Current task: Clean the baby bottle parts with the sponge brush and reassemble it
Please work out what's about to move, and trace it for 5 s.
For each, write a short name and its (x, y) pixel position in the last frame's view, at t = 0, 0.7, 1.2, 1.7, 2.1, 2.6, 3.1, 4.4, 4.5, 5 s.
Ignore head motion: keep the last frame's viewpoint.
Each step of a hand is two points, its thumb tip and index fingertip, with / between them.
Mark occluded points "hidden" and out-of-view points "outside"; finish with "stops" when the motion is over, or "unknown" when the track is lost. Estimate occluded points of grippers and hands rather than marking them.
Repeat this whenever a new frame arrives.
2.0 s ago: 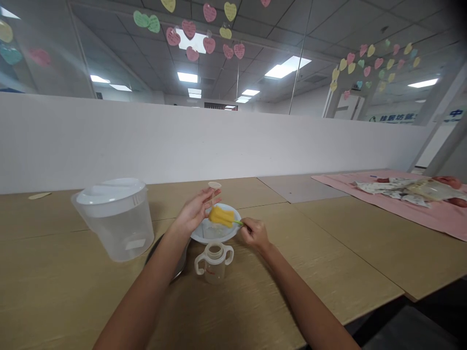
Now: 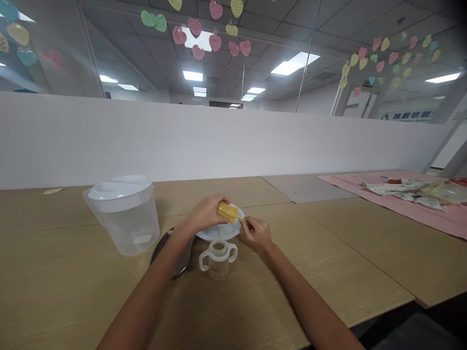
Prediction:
yellow sponge brush with green handle: (230, 212) (228, 213) (231, 212) (232, 213) (235, 211) (238, 207) (231, 210) (244, 198) (244, 198) (241, 201)
clear dome bottle cap: (222, 209) (209, 207) (175, 234) stops
left hand: (228, 221)/(230, 205) (222, 221)/(226, 203) (188, 231)/(183, 230) (190, 234)/(197, 221) (223, 232)/(227, 233) (218, 207)/(214, 203) (204, 201)/(207, 200) (225, 224)/(227, 227) (227, 226)/(227, 230) (226, 216)/(222, 221)
right hand: (244, 222)/(244, 225) (239, 223)/(243, 228) (243, 221)/(247, 226) (243, 222)/(248, 227) (245, 221)/(248, 225) (245, 219)/(250, 226) (243, 220)/(247, 225) (256, 215)/(253, 213) (256, 215)/(252, 213) (254, 216)/(251, 218)

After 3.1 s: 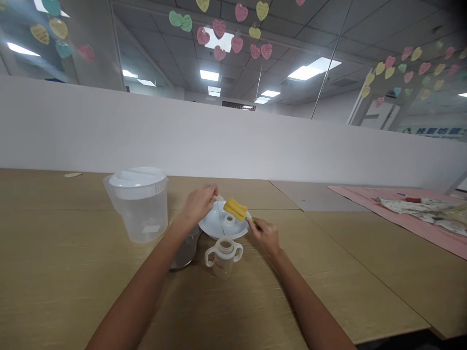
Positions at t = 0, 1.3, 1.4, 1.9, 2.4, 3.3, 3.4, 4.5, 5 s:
yellow sponge brush with green handle: (237, 210) (251, 199) (251, 199) (248, 202) (236, 212) (240, 207) (245, 203) (240, 198) (230, 211)
clear baby bottle with white handles: (224, 256) (224, 256) (224, 256) (224, 256) (224, 256) (224, 256) (224, 256) (216, 196) (209, 199)
white screw collar ring: (229, 221) (228, 221) (229, 221) (228, 218) (231, 201) (183, 246) stops
left hand: (213, 198)/(215, 197) (231, 223)/(232, 226) (232, 225)/(232, 229) (232, 215)/(227, 219) (232, 197)/(229, 200) unknown
right hand: (249, 221)/(252, 226) (263, 217)/(259, 215) (262, 217)/(258, 215) (260, 218)/(257, 220) (253, 225)/(250, 227) (258, 224)/(253, 222) (261, 222)/(255, 217) (260, 220)/(257, 209) (250, 225)/(245, 217)

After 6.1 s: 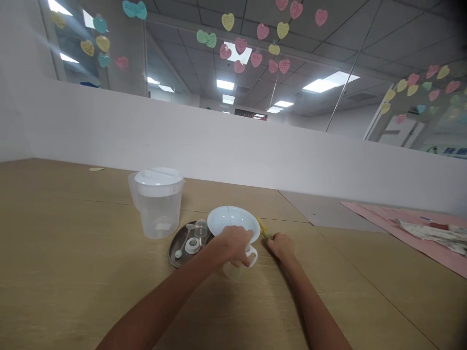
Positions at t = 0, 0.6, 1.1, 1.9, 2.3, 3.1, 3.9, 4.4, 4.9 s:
weighted straw with round top: (185, 240) (185, 240) (191, 232) (245, 194) (242, 190) (246, 196) (247, 193) (242, 199) (231, 194)
thin wire straw brush: (230, 216) (230, 216) (235, 220) (271, 161) (273, 169) (263, 184) (255, 191) (247, 207) (243, 217)
left hand: (251, 267)/(250, 242) (195, 233)/(193, 229) (192, 230)/(191, 225) (241, 201)/(244, 200) (239, 198)/(241, 195) (249, 198)/(251, 204) (243, 198)/(246, 201) (238, 204)/(233, 213) (227, 197)/(228, 201)
right hand: (270, 241)/(272, 245) (256, 219)/(256, 222) (240, 224)/(233, 222) (246, 185)/(250, 184) (247, 191)/(247, 189) (262, 181)/(250, 194) (257, 182)/(262, 199) (272, 185)/(276, 198) (260, 206)/(263, 215)

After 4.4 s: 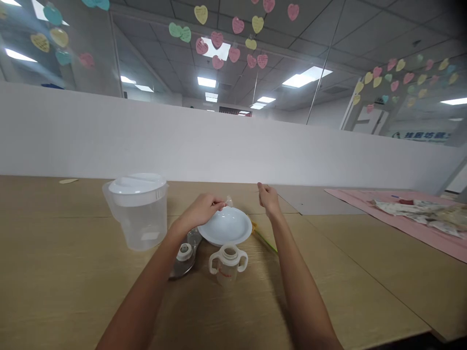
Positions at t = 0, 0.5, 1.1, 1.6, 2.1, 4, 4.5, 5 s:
weighted straw with round top: (228, 201) (217, 196) (227, 201) (235, 224) (233, 202) (228, 273) (228, 273) (233, 270)
white screw collar ring: (184, 252) (184, 252) (184, 252) (184, 253) (182, 240) (239, 203) (237, 209) (230, 235)
thin wire straw brush: (237, 206) (235, 217) (229, 224) (225, 230) (225, 230) hidden hidden hidden
left hand: (227, 205)/(223, 215) (216, 199)/(217, 203) (225, 204)/(224, 207) (190, 246)/(193, 239) (184, 236)/(183, 235) (234, 200)/(233, 201) (223, 261)/(230, 229) (235, 271)/(236, 245)
right hand: (260, 182)/(265, 194) (251, 204)/(255, 213) (223, 208)/(218, 202) (239, 223)/(235, 222) (236, 205)/(235, 209) (228, 205)/(225, 200) (226, 213)/(234, 212) (226, 233)/(226, 230)

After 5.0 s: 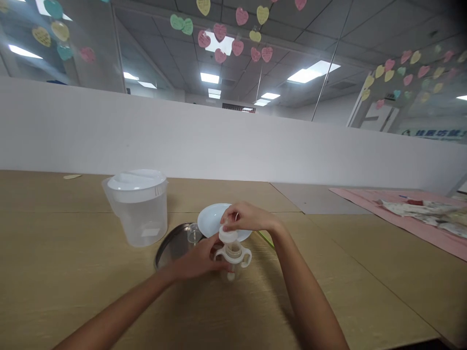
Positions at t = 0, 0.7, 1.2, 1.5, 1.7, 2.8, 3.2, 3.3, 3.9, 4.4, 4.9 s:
clear baby bottle with white handles: (233, 261) (229, 261) (228, 261) (228, 263) (228, 263) (223, 259) stops
clear dome bottle cap: (193, 234) (193, 234) (193, 234) (193, 234) (193, 234) (189, 238) (186, 236) (179, 232) (206, 223) (218, 242) (218, 241)
white screw collar ring: (228, 234) (230, 248) (230, 249) (229, 253) (229, 253) (223, 247) stops
left hand: (233, 270)/(235, 243) (231, 272)/(224, 236) (232, 270)/(224, 236) (230, 271)/(222, 238) (232, 270)/(222, 238) (193, 238)/(194, 231) (186, 238)/(185, 231) (185, 231)/(182, 224) (214, 259)/(201, 228) (223, 266)/(217, 237) (221, 268)/(217, 238)
right hand: (225, 231)/(225, 228) (243, 237)/(231, 247) (226, 239)/(231, 239) (226, 248)/(220, 226) (224, 244)/(220, 218) (218, 248)/(222, 231) (226, 243)/(230, 239) (222, 245)/(225, 234) (219, 232)/(213, 211) (233, 252)/(220, 233) (233, 252)/(218, 219)

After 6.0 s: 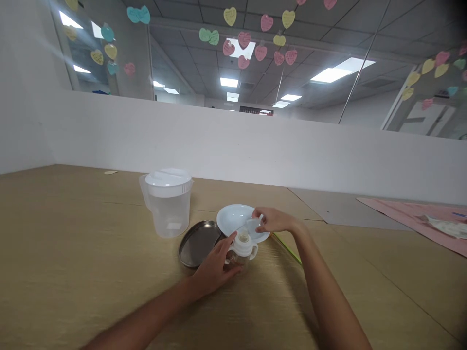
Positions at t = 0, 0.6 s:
clear dome bottle cap: (252, 227) (245, 235)
right hand: (258, 231)/(253, 219) (239, 244)/(244, 237)

